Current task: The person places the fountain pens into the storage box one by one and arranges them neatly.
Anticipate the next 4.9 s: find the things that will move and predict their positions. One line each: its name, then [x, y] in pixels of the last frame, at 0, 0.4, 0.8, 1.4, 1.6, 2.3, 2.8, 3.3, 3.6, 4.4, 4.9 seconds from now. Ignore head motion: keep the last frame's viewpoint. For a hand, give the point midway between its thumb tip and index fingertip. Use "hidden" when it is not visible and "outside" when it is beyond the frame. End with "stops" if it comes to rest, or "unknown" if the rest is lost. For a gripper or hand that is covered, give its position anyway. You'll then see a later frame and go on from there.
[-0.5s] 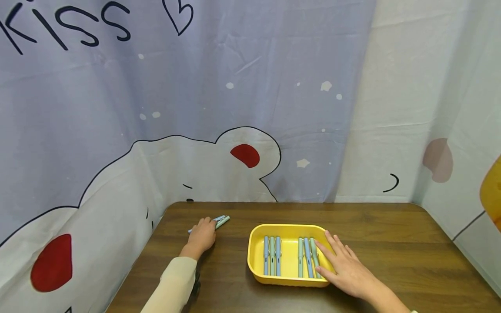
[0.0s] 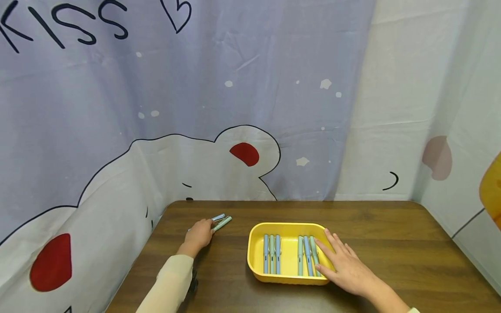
light green fountain pen: [218, 227] [217, 227] [217, 223] [220, 227] [225, 228] [243, 231] [254, 235] [268, 235] [273, 237] [282, 244] [288, 249]
left hand: [213, 227] [212, 229] [211, 227] [221, 227] [226, 227] [243, 232] [256, 234] [270, 234] [275, 237] [285, 243] [290, 249]

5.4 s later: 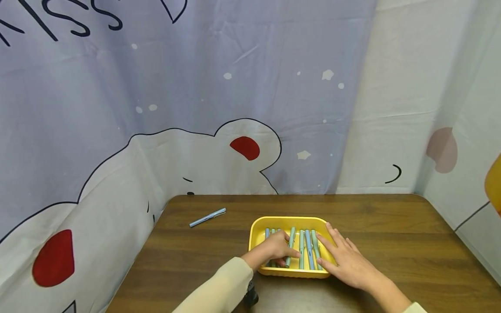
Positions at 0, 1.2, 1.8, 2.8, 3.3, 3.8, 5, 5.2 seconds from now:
left hand: [292, 247] [292, 253] [286, 242] [239, 223] [219, 216] [210, 213] [208, 218] [206, 220]

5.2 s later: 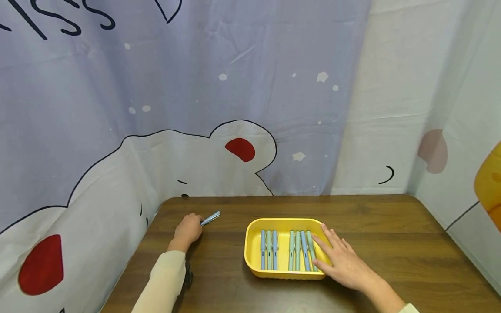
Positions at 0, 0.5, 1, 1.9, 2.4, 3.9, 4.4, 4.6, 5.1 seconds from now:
light blue fountain pen: [204, 223] [207, 224] [218, 227] [234, 227] [243, 230] [274, 238] [279, 243] stops
left hand: [201, 222] [205, 225] [217, 227] [234, 227] [243, 233] [273, 238] [278, 242] [279, 243] [280, 245]

